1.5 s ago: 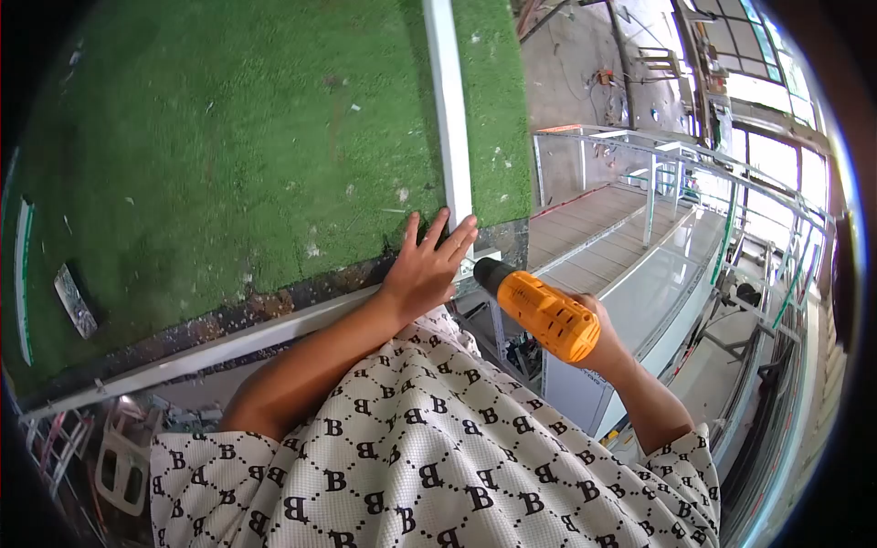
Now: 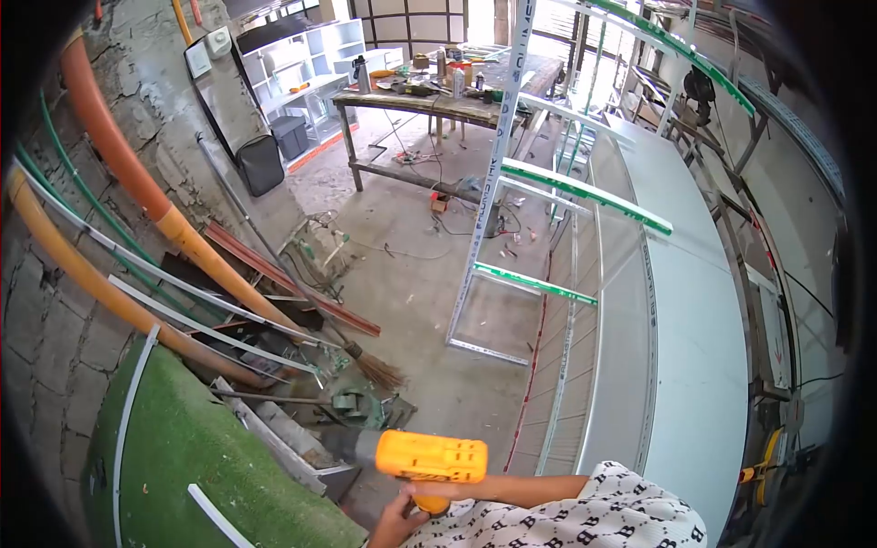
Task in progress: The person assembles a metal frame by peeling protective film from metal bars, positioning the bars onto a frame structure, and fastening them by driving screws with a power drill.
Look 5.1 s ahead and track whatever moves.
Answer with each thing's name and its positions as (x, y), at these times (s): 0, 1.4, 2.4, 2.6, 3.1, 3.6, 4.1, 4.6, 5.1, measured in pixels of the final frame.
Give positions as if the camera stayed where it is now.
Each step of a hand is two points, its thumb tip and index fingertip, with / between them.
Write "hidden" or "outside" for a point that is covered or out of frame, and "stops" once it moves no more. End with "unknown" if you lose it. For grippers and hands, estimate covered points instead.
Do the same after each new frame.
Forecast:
orange cordless drill: (422, 456) (445, 84) (487, 100) (501, 98) (459, 67) (352, 65) (305, 74) (259, 79) (233, 82)
black drill battery: hidden (370, 146) (460, 96) stops
black drill battery: hidden hidden hidden hidden (409, 76) (333, 101) (302, 97) hidden hidden
left hand: (424, 506)/(423, 489) (374, 148)/(374, 149) (474, 84)/(469, 80) (493, 95)/(489, 91) (406, 71)/(410, 75) (331, 97)/(336, 100) (298, 94)/(302, 94) (261, 107)/(264, 105) (236, 117)/(237, 119)
right hand: (406, 492)/(388, 475) (433, 86)/(442, 83) (476, 101)/(483, 103) (490, 100)/(496, 100) (450, 72)/(452, 72) (349, 70)/(344, 70) (303, 77)/(297, 80) (248, 79)/(242, 84) (220, 86)/(214, 91)

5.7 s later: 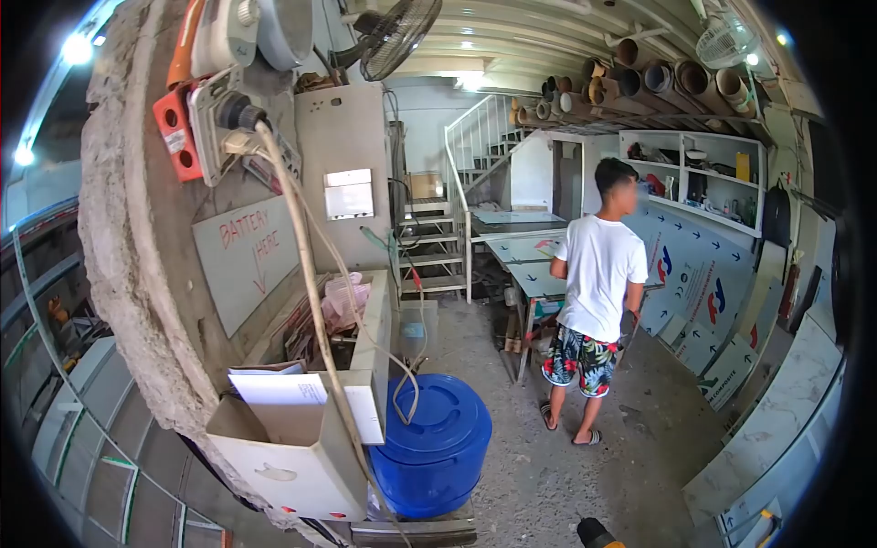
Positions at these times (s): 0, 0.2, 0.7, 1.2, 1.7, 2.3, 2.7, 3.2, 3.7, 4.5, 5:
orange cordless drill: (596, 536) (589, 532) (614, 531) outside outside outside (159, 481) (142, 417) (147, 382) (178, 322) (174, 316)
left hand: (497, 527)/(507, 523) (478, 524)/(488, 519) (405, 545)/(409, 540) outside outside outside (152, 533)/(163, 537) (143, 446)/(147, 450) (127, 390)/(130, 394) (183, 322)/(191, 316) (190, 329)/(196, 328)
right hand: (575, 476)/(578, 456) (567, 474)/(570, 455) (562, 493)/(562, 476) outside outside outside (162, 489)/(158, 477) (143, 420)/(142, 414) (147, 384)/(147, 380) (177, 320)/(181, 324) (172, 315)/(176, 317)

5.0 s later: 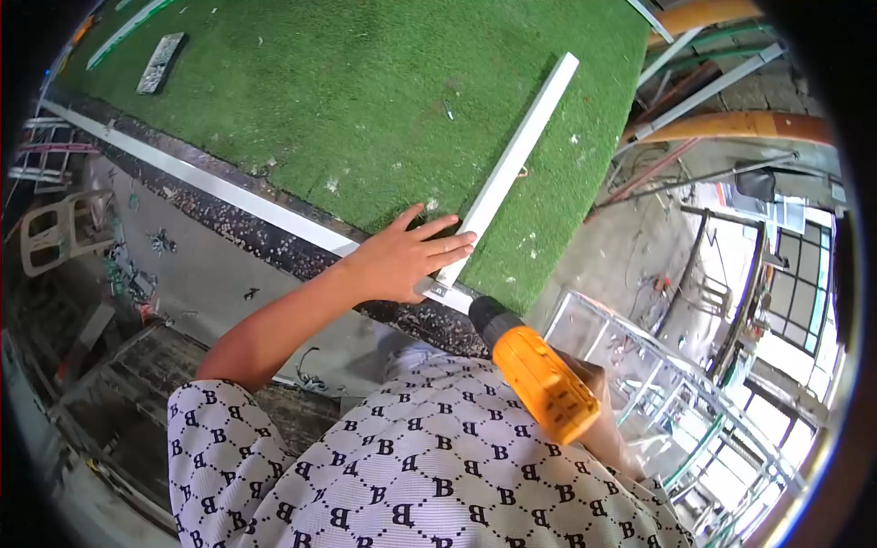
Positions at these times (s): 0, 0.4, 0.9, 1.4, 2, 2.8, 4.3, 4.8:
orange cordless drill: (537, 375) (521, 381) (502, 385) (512, 364) (527, 328) (521, 328) (510, 333) (496, 336)
right hand: (535, 393)/(537, 361) (506, 405)/(520, 363) (484, 404)/(506, 361) (484, 386)/(500, 350) (511, 369)/(518, 333) (508, 364)/(515, 332) (507, 360)/(513, 314) (502, 363)/(511, 334)

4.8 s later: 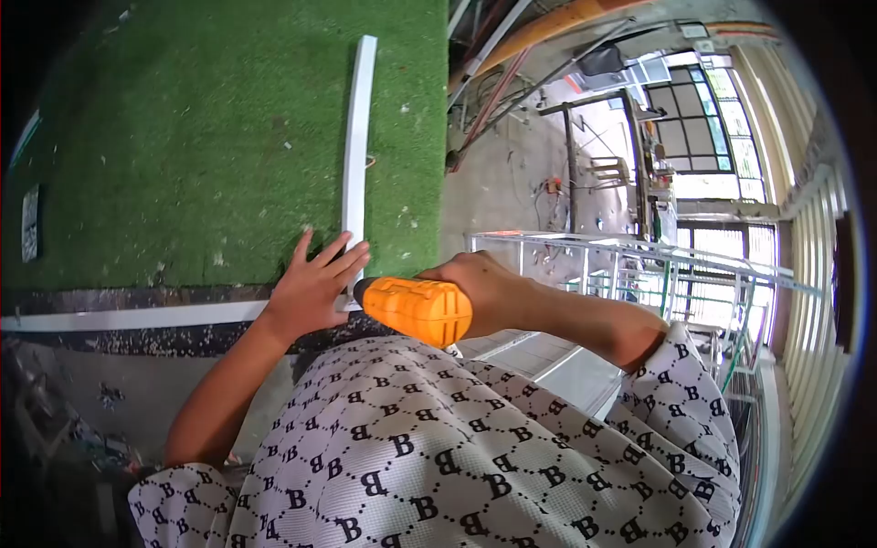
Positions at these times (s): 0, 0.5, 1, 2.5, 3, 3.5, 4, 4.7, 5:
orange cordless drill: (414, 308) (398, 313) (428, 290) (233, 175) stops
black drill battery: hidden hidden (512, 358) (329, 191) (329, 191) (329, 191) (329, 191) (329, 191) hidden
left hand: (345, 311)/(365, 256) (351, 310)/(368, 257) (342, 315)/(361, 258) (331, 338)/(338, 316) (338, 329)/(350, 299) (342, 335)/(351, 306) (89, 280)/(80, 265) (29, 201)/(28, 203) unknown
right hand: (430, 327)/(425, 300) (422, 329)/(415, 294) (431, 332)/(411, 291) (350, 260)/(370, 243) (346, 271)/(372, 234) (346, 272)/(380, 227) (316, 266)/(322, 225) (138, 287)/(154, 253) (158, 249)/(171, 217)

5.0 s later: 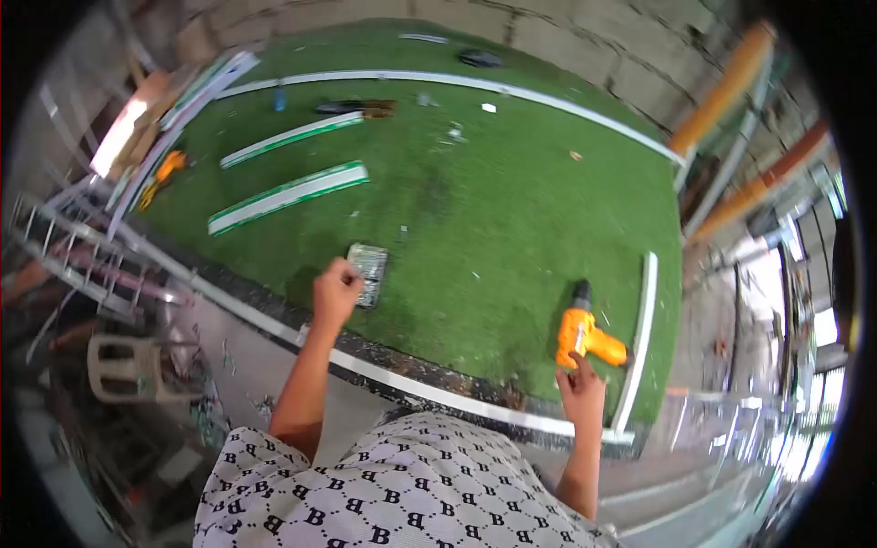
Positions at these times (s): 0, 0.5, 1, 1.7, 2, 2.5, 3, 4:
orange cordless drill: (171, 164) (171, 164) (171, 164) (171, 164) (171, 164) (171, 164) (157, 230) (205, 519)
left hand: (359, 278)/(352, 272) (315, 435)/(318, 436) (285, 495)/(289, 492) (226, 470)/(232, 469) (209, 447)/(213, 446) (156, 330)/(159, 329) unknown
right hand: (559, 373)/(570, 357) (488, 392)/(484, 372) (377, 408)/(381, 400) (313, 393)/(325, 395) (255, 352)/(268, 353) (148, 197)/(152, 184) unknown

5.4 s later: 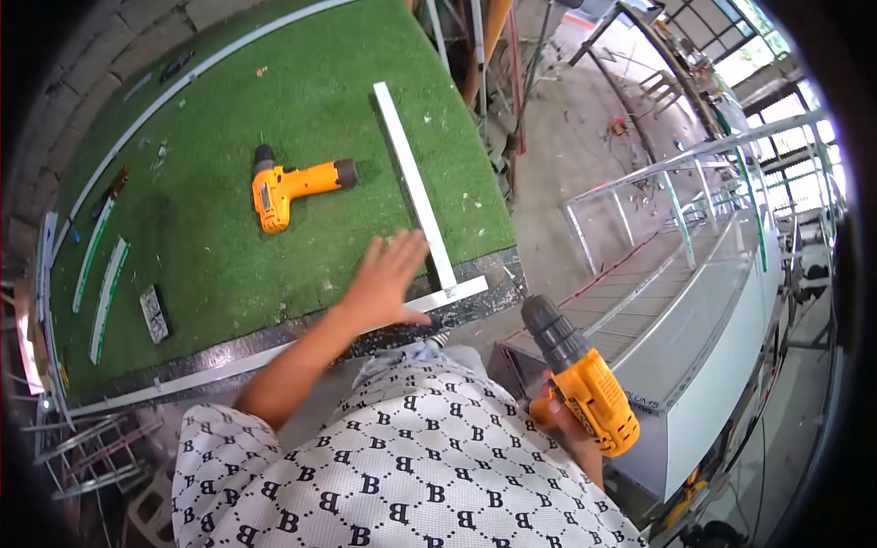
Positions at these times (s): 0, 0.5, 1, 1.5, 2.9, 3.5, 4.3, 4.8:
orange cordless drill: (586, 389) (529, 311) (513, 302) (497, 303) (483, 292) (483, 308) (484, 447) (212, 296)
left hand: (422, 304)/(421, 237) (437, 310)/(445, 261) (436, 311)/(446, 262) (437, 312)/(447, 264) (435, 306)/(445, 263) (436, 306)/(446, 269) (345, 436)/(340, 418) (182, 400)/(176, 391)
right hand: (549, 410)/(556, 374) (519, 342)/(521, 318) (503, 334)/(507, 311) (501, 320)/(494, 293) (491, 297)/(478, 266) (483, 330)/(480, 289) (473, 464)/(481, 446) (242, 299)/(217, 266)

